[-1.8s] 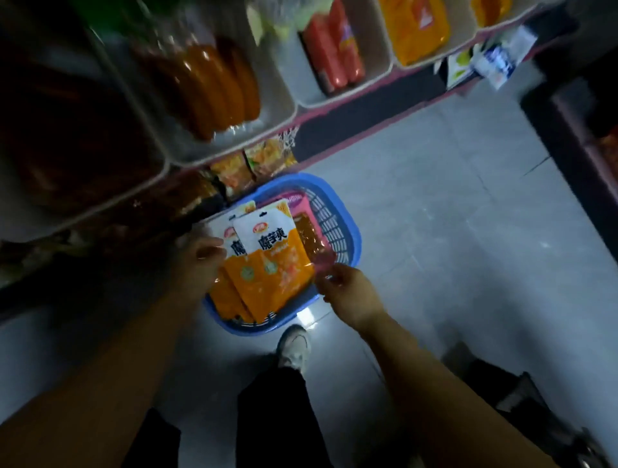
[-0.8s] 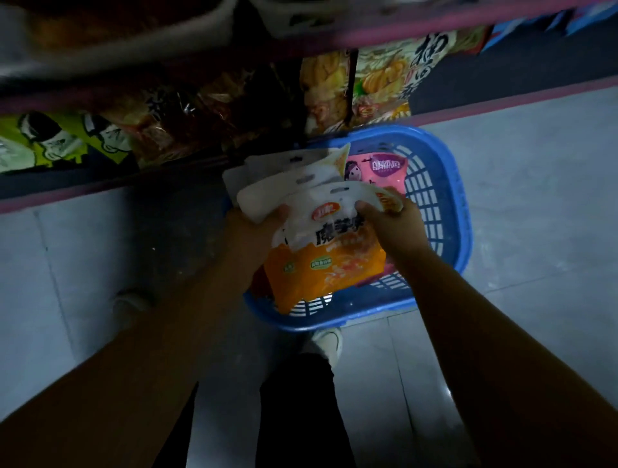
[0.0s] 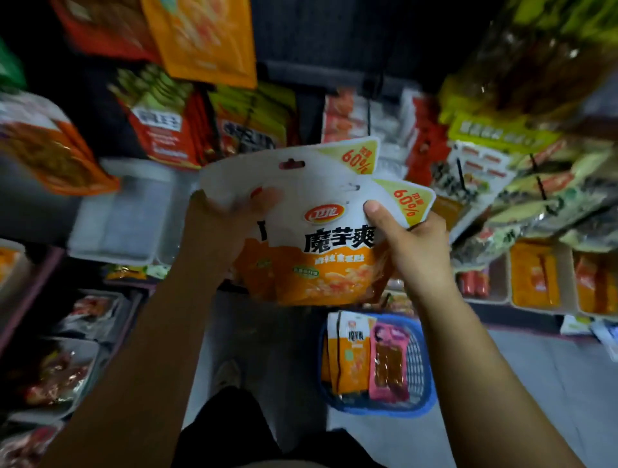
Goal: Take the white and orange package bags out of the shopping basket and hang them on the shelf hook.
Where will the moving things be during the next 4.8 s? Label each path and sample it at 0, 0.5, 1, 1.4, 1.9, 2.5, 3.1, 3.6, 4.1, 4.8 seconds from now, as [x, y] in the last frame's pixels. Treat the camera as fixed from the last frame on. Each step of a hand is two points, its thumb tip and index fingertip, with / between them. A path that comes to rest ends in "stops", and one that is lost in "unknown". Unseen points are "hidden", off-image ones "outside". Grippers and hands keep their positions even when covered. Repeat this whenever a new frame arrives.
white and orange snack bag: [333, 245] [173, 93] [158, 84] [146, 67] [169, 68] [184, 52] [190, 45] [163, 52] [51, 13] [76, 2]
white and orange snack bag: [289, 226] outside outside outside outside outside outside outside stops
right hand: [370, 202]/[371, 199] [207, 13]/[216, 11] [191, 3]/outside outside [212, 3]/[214, 4] outside outside [204, 3]/outside outside outside

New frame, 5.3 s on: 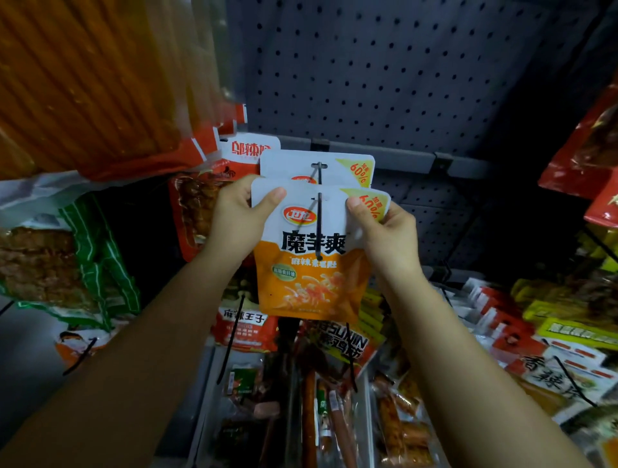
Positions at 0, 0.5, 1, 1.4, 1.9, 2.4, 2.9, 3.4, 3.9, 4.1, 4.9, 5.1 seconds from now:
white and orange snack bag: [314, 251] [313, 219] [311, 218] [311, 222] [329, 225] stops
white and orange snack bag: hidden hidden hidden hidden outside outside outside outside outside outside [317, 382] [267, 355]
left hand: [278, 186]/[280, 181] [285, 158]/[270, 166] [278, 225]/[258, 201] [278, 236]/[257, 217] [331, 338]/[334, 332] outside outside outside outside outside [323, 432]/[285, 385] [299, 383]/[288, 355]
right hand: [351, 199]/[346, 203] [345, 170]/[347, 180] [343, 220]/[357, 207] [340, 227]/[352, 223] [410, 364]/[406, 360] outside outside outside outside outside [511, 457]/[488, 423] [440, 352]/[427, 340]

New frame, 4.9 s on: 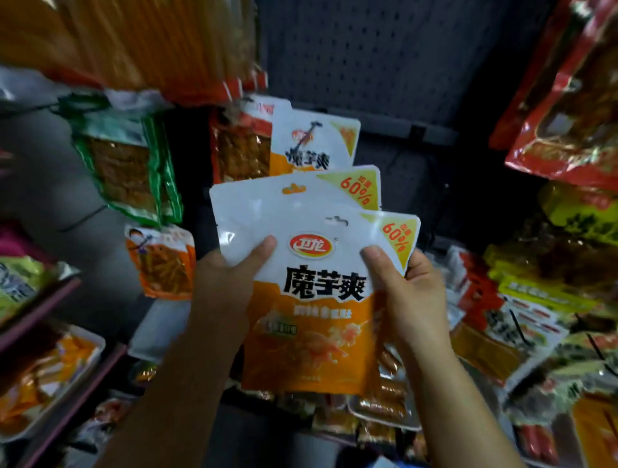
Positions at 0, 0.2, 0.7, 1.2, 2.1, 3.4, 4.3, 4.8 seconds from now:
white and orange snack bag: [323, 299] [290, 266] [292, 246] [294, 238] [305, 221] [292, 214] [276, 211] [295, 184]
white and orange snack bag: [275, 227] [242, 198] [246, 181] [256, 181] [296, 157] [275, 129] stops
left hand: [270, 240]/[257, 225] [261, 213]/[259, 203] [249, 157]/[255, 161] [253, 153]/[256, 158] [284, 138]/[284, 134] [262, 162]/[277, 165] [258, 161]/[260, 152] [277, 144]/[277, 135]
right hand: [365, 251]/[365, 246] [345, 206]/[343, 205] [352, 200]/[352, 204] [345, 195]/[345, 197] [345, 187]/[343, 188] [333, 182]/[329, 183] [319, 165]/[316, 166] [336, 168]/[334, 169]

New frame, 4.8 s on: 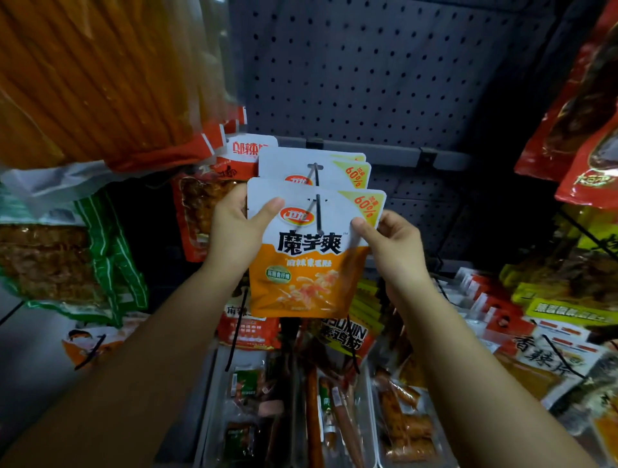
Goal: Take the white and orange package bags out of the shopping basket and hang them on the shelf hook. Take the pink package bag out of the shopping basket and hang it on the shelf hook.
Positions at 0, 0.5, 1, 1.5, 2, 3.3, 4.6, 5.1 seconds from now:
white and orange snack bag: [311, 249] [308, 228] [308, 227] [308, 227] [307, 222] hidden hidden hidden
left hand: [277, 196]/[273, 184] [280, 175]/[271, 177] [290, 224]/[252, 186] [288, 242]/[261, 213] [267, 297]/[250, 272] outside outside unknown
right hand: [356, 218]/[354, 219] [350, 186]/[350, 193] [339, 221]/[368, 203] [336, 239]/[347, 230] [347, 285]/[355, 271] outside outside outside

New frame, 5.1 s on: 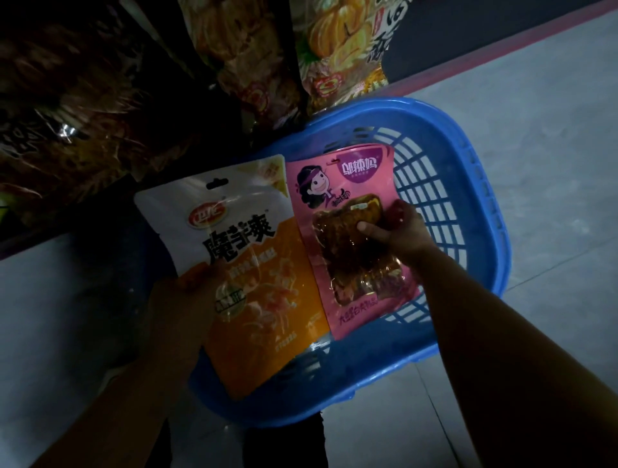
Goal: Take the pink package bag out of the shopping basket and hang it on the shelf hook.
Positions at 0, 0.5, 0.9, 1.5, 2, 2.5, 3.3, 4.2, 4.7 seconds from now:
white and orange snack bag: [254, 274] [247, 282] [245, 284] hidden hidden hidden hidden hidden hidden
right hand: [354, 227]/[381, 206] [362, 223]/[388, 193] [348, 208]/[374, 191] unknown

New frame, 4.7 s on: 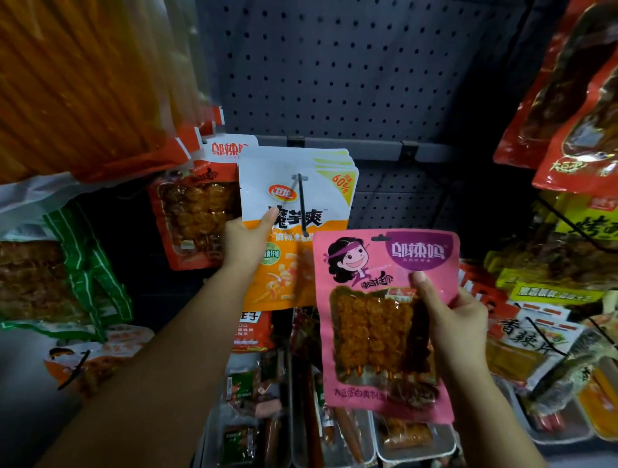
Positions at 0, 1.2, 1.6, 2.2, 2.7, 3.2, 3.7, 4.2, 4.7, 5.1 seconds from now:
pink snack bag: [383, 323] [417, 339] [505, 359] [517, 316] [457, 268] [415, 231] [407, 221] [421, 219] hidden hidden
left hand: [273, 207]/[271, 213] [339, 267]/[343, 266] [433, 267]/[441, 263] [445, 245]/[461, 249] [415, 212]/[407, 222] [379, 184]/[372, 187] [371, 179]/[363, 180] [415, 275]/[403, 242] outside outside
right hand: [417, 277]/[419, 306] [446, 287]/[438, 305] [528, 292]/[527, 291] [540, 241]/[536, 257] [483, 239]/[474, 241] [444, 194]/[438, 198] [430, 183]/[430, 190] [466, 254]/[466, 246] outside outside

